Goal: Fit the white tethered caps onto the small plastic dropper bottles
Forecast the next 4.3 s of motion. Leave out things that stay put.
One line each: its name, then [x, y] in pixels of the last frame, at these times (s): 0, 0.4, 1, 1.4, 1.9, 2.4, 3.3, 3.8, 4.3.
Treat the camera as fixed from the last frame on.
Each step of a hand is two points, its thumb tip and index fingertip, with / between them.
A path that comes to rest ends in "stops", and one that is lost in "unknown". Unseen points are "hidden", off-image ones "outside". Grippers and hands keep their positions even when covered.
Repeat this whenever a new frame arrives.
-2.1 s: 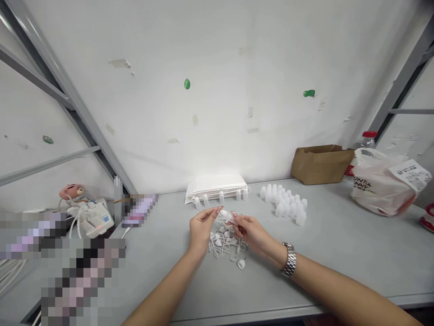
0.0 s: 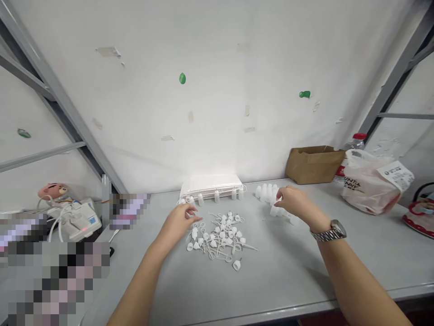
small translucent dropper bottle: hidden [274, 210] [264, 213] [244, 214] [243, 212] [243, 212] [226, 222] stops
white tethered cap with ring: hidden hidden hidden hidden [218, 229] [212, 220] [215, 216] [217, 215] [219, 216]
left hand: [201, 216]/[197, 211] [208, 225]/[209, 222] [221, 232]/[221, 232] [215, 235]/[220, 238] [219, 230]/[219, 232] [213, 220]/[216, 218] [215, 211]/[217, 210] [216, 210]/[218, 208] [219, 213]/[217, 208]
right hand: [277, 201]/[278, 200] [277, 204]/[278, 204] [261, 204]/[263, 209] [245, 205]/[245, 208] [243, 208]/[242, 206] [242, 212]/[244, 214] [224, 227]/[235, 233] [225, 224]/[234, 230] [224, 226]/[226, 225]

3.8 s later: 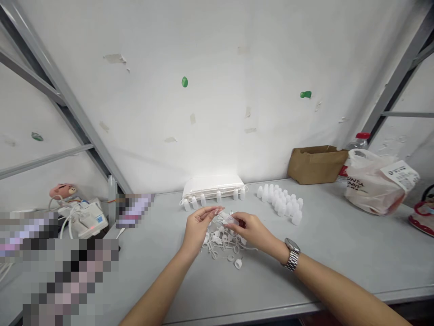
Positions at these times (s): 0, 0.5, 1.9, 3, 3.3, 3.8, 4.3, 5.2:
left hand: [218, 210]/[220, 208] [221, 212]/[218, 208] [221, 214]/[221, 210] [225, 214]/[224, 204] [222, 212]/[221, 210] [222, 213]/[227, 212] stops
right hand: [227, 224]/[236, 230] [226, 226]/[228, 224] [225, 227]/[225, 224] [228, 223]/[225, 223] [227, 223]/[226, 228] [230, 226]/[227, 218] [232, 228]/[227, 216] [226, 219]/[231, 235]

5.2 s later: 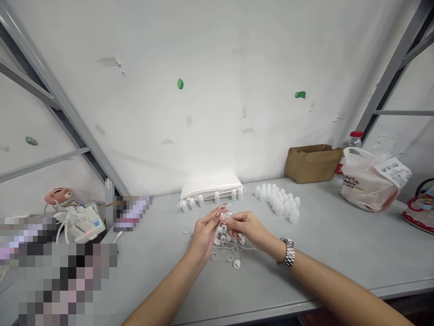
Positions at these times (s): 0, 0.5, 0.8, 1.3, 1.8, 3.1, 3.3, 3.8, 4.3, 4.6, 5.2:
small translucent dropper bottle: [228, 220] [227, 219] [223, 219] [225, 219] [224, 217] [225, 216] [231, 204] [229, 207] [225, 220] stops
white tethered cap with ring: [223, 214] [221, 214] [220, 213] [221, 214] [218, 211] [219, 211] [225, 200] [222, 202] [217, 219] stops
white nozzle screw cap: hidden hidden hidden hidden hidden hidden hidden [206, 220] [212, 211] [214, 213] [216, 216]
left hand: [220, 212]/[226, 213] [220, 212]/[227, 211] [219, 209]/[224, 208] [220, 211]/[228, 216] [216, 208]/[223, 210] [218, 208]/[225, 210] [207, 212]/[206, 210] [207, 216]/[210, 218] [210, 208]/[212, 207] [211, 209]/[214, 209] [215, 212]/[215, 209]
right hand: [224, 220]/[229, 235] [225, 220]/[226, 228] [225, 218]/[224, 229] [228, 218]/[230, 230] [228, 216]/[223, 222] [229, 215]/[227, 224] [236, 204]/[231, 213] [233, 207]/[230, 216] [226, 222]/[224, 221] [227, 221]/[225, 220] [226, 220]/[226, 229]

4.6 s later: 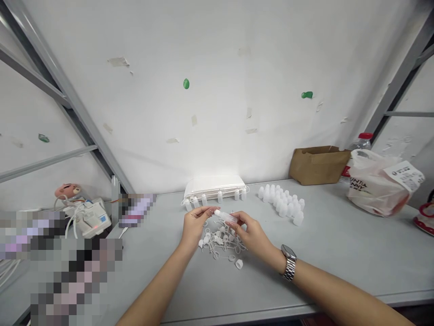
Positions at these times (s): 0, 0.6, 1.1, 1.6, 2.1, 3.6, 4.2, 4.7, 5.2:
left hand: [214, 208]/[217, 208] [218, 211]/[219, 209] [220, 213]/[219, 209] [222, 213]/[220, 208] [220, 212]/[219, 209] [222, 214]/[220, 211] [218, 212]/[216, 209] [219, 210]/[221, 208] [227, 218]/[227, 216]
right hand: [230, 221]/[228, 220] [229, 220]/[229, 228] [229, 218]/[231, 218] [233, 211]/[228, 229] [232, 212]/[231, 234] [233, 212]/[231, 236] [231, 212]/[230, 231] [235, 211]/[235, 223] [235, 211]/[236, 223]

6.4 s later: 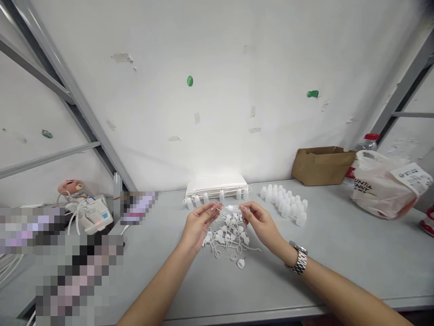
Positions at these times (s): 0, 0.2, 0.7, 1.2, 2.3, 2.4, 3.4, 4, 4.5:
small translucent dropper bottle: [237, 209] [236, 210] [237, 211] [236, 212] [235, 213] [235, 213] [233, 215] [231, 220] [251, 197]
white tethered cap with ring: [223, 211] [223, 211] [223, 211] [222, 211] [223, 212] [223, 212] [222, 213] [222, 214] [247, 193]
white nozzle screw cap: [231, 208] [230, 209] [231, 209] [230, 211] [229, 212] [229, 211] [227, 213] [225, 216] [248, 194]
left hand: [216, 207]/[216, 204] [218, 208]/[216, 200] [219, 209]/[219, 203] [218, 208]/[220, 207] [220, 210]/[222, 208] [220, 211]/[223, 209] [219, 209]/[220, 208] [222, 211]/[223, 209] [215, 207]/[215, 203]
right hand: [243, 207]/[240, 212] [244, 209]/[239, 210] [244, 211]/[239, 211] [243, 213]/[238, 213] [241, 215]/[237, 214] [241, 216]/[237, 214] [239, 212]/[235, 218] [230, 224]/[230, 226] [249, 201]/[253, 204]

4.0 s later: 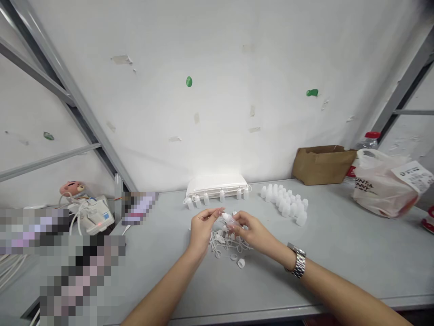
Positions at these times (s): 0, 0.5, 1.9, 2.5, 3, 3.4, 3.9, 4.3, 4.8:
small translucent dropper bottle: [231, 220] [251, 197] stops
white tethered cap with ring: [222, 214] [247, 192] stops
white nozzle screw cap: [225, 216] [249, 194] stops
small translucent dropper bottle: hidden hidden [280, 206] [279, 207] [256, 210] [252, 210] [241, 210] [234, 218] [235, 216]
white tethered cap with ring: hidden hidden hidden hidden hidden hidden [226, 224] [225, 216] [228, 215]
left hand: [222, 211]/[223, 209] [215, 207]/[215, 203] [224, 222]/[217, 228] [226, 229]/[222, 228] [219, 220]/[216, 223] [219, 220]/[217, 215] [229, 225]/[229, 224] [225, 217]/[225, 213] [228, 215]/[231, 210]
right hand: [230, 224]/[230, 226] [250, 201]/[253, 204] [279, 196]/[284, 198] [281, 198]/[285, 201] [255, 205]/[259, 209] [247, 209]/[255, 213] [240, 214]/[246, 216] [234, 223]/[239, 225] [235, 220]/[236, 220]

